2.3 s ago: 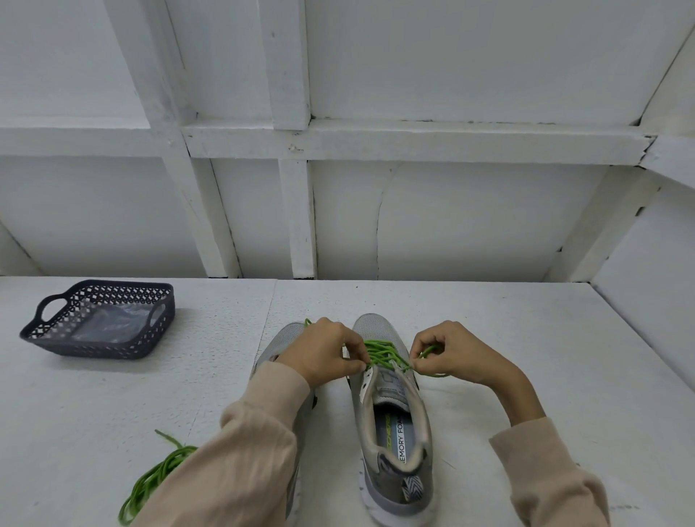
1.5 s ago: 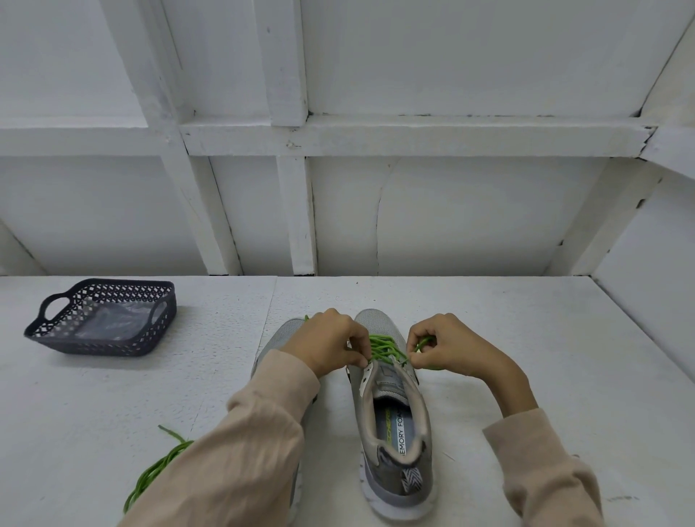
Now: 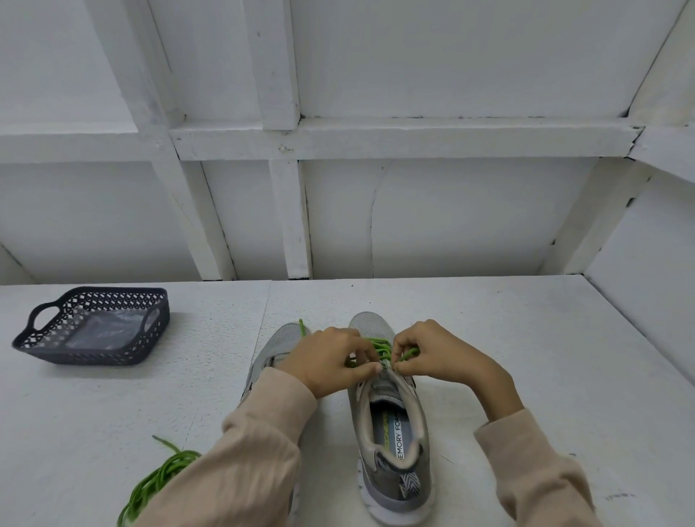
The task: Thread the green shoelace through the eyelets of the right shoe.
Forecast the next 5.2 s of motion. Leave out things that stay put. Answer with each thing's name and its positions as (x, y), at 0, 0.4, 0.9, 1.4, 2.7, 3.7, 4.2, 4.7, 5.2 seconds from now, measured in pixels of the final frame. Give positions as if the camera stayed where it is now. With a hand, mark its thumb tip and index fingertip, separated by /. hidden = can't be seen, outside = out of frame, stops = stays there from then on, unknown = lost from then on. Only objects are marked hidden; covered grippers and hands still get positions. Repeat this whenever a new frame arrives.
green shoelace: (381, 348) (381, 350) (376, 348) (379, 341) (370, 341) (379, 316) (383, 342) (379, 350) (376, 318)
left hand: (383, 364)/(377, 362) (366, 370)/(373, 363) (365, 357)/(370, 354) (374, 347)/(378, 341) (379, 358)/(365, 340) (406, 367)/(393, 354) (411, 368)/(403, 343) (409, 365)/(399, 336) (412, 371)/(401, 352)
right hand: (398, 368)/(394, 369) (402, 364)/(399, 361) (393, 363)/(384, 363) (384, 364)/(381, 358) (378, 353)/(377, 349) (387, 220)/(391, 218) (374, 253)/(377, 233) (377, 323)/(387, 338) (365, 262)/(369, 267)

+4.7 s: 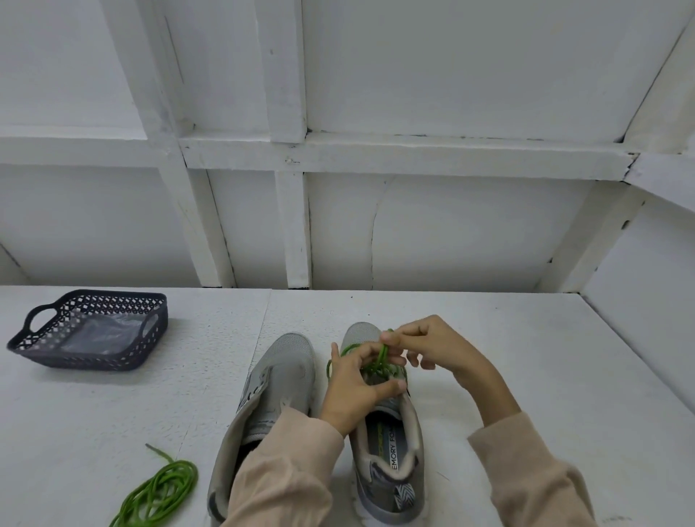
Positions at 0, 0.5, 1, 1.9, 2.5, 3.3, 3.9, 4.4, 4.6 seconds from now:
green shoelace: (379, 363) (377, 331) (376, 319) (378, 356) (376, 350) (379, 349) (373, 355) (371, 362) (371, 362)
left hand: (409, 379)/(399, 350) (412, 385)/(401, 366) (404, 394)/(387, 348) (395, 394)/(390, 367) (401, 393)/(391, 365) (387, 345)/(383, 343) (369, 338)/(366, 339) (325, 283)/(326, 269) (310, 281)/(317, 269)
right hand: (378, 337)/(387, 352) (368, 275)/(372, 280) (377, 192)/(376, 198) (366, 331)/(389, 356) (364, 329)/(376, 336) (383, 320)/(382, 302) (443, 330)/(432, 321) (452, 343)/(445, 339) (447, 317)/(435, 307)

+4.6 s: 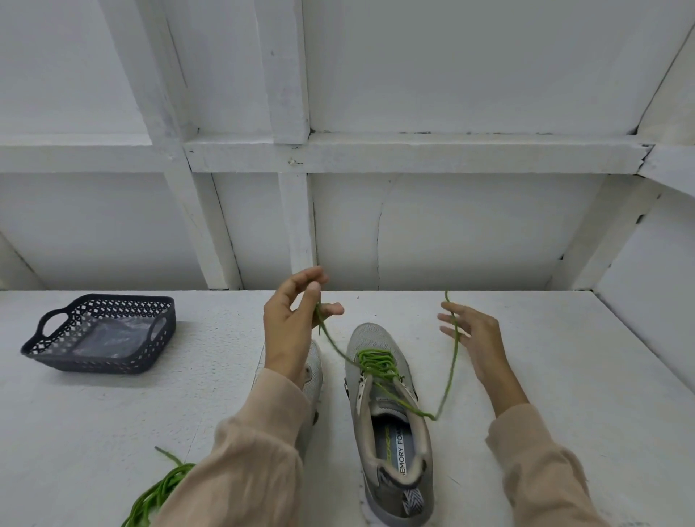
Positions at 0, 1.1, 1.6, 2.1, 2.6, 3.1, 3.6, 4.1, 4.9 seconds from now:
green shoelace: (378, 364) (379, 364) (379, 364) (381, 366) (403, 365) (388, 361) (378, 363) (384, 364) (384, 363)
left hand: (315, 283)/(321, 271) (284, 283)/(288, 274) (271, 292)/(255, 278) (351, 325)/(360, 315) (394, 389)/(401, 387) (366, 363)/(371, 362) (356, 388)/(359, 382) (355, 387)/(362, 384) (359, 384)/(369, 379)
right hand: (455, 317)/(442, 307) (384, 345)/(390, 347) (417, 357)/(421, 359) (406, 230)/(414, 187) (404, 245)/(403, 227) (411, 307)/(397, 300) (401, 366)/(390, 366) (414, 383)/(409, 381) (414, 377)/(409, 379)

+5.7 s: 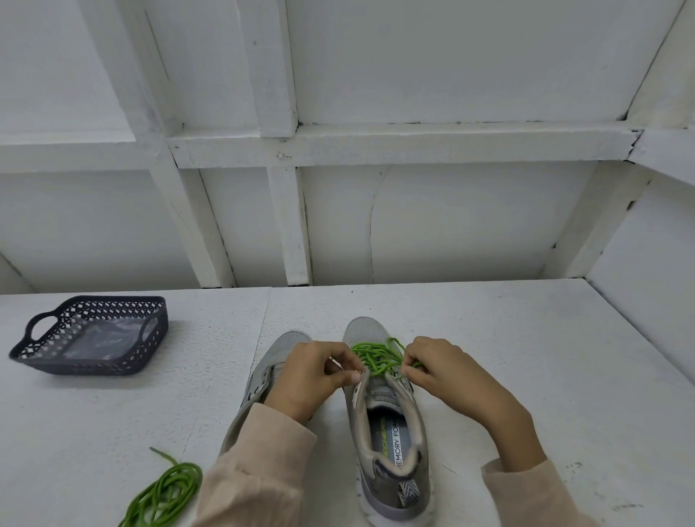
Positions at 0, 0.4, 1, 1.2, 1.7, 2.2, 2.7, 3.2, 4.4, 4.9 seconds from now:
left hand: (359, 376)/(365, 371) (366, 370)/(365, 372) (393, 383)/(387, 375) (393, 384)/(390, 375) (393, 385)/(387, 378) (366, 382)/(377, 376) (375, 387)/(379, 361) (355, 382)/(366, 360) (380, 388)/(374, 365) (412, 388)/(398, 354)
right hand: (402, 362)/(408, 375) (404, 364)/(407, 376) (402, 368)/(405, 374) (396, 370)/(396, 373) (380, 376)/(399, 382) (397, 374)/(375, 373) (382, 378)/(375, 376) (370, 383)/(368, 377) (382, 364)/(382, 362) (378, 353)/(374, 354)

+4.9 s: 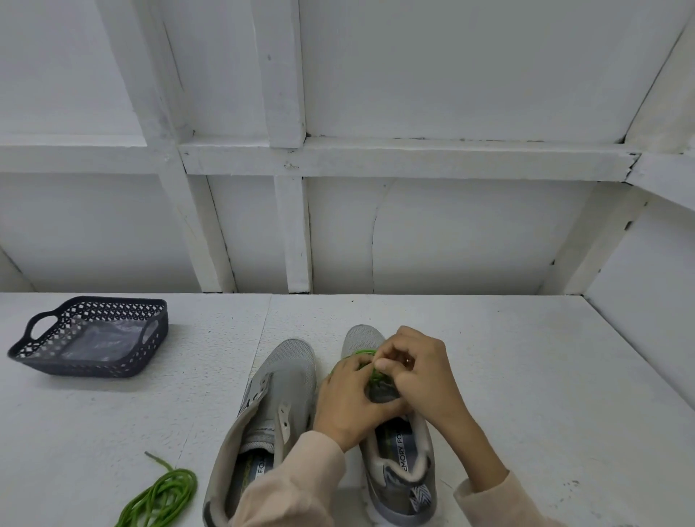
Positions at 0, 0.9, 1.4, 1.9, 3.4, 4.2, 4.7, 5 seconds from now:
green shoelace: (375, 367) (378, 342) (386, 358) (385, 362) (374, 335) (371, 353) (371, 362) (372, 363)
left hand: (412, 399)/(398, 365) (414, 403)/(389, 350) (395, 353)/(406, 359) (399, 359)/(409, 367) (409, 391)/(388, 355) (372, 303)/(379, 296) (347, 322)/(354, 312) (333, 323)/(333, 307)
right hand: (378, 364)/(375, 364) (372, 217)/(375, 215) (374, 276)/(382, 255) (361, 345)/(371, 351) (363, 220)/(366, 223) (399, 264)/(392, 244) (440, 324)/(456, 296) (467, 312)/(480, 297)

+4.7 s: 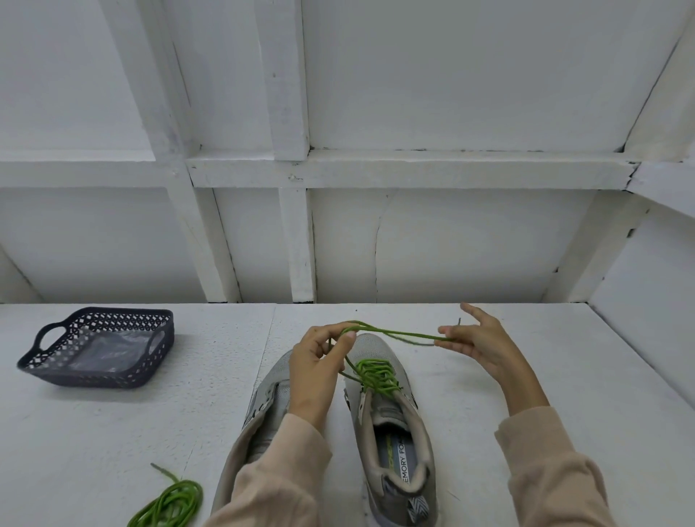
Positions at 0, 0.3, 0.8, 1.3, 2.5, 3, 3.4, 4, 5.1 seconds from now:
left hand: (352, 331)/(359, 322) (338, 333)/(338, 317) (292, 307)/(291, 293) (303, 313)/(300, 300) (296, 319)/(289, 301) (351, 402)/(357, 395) (352, 409)/(357, 407) (353, 410)/(358, 408) (356, 405)/(363, 393)
right hand: (444, 333)/(460, 304) (471, 321)/(484, 305) (439, 304)/(429, 297) (331, 361)/(335, 362) (396, 352)/(399, 356) (417, 394)/(415, 396) (424, 409)/(423, 410) (428, 409)/(423, 409) (416, 403)/(414, 407)

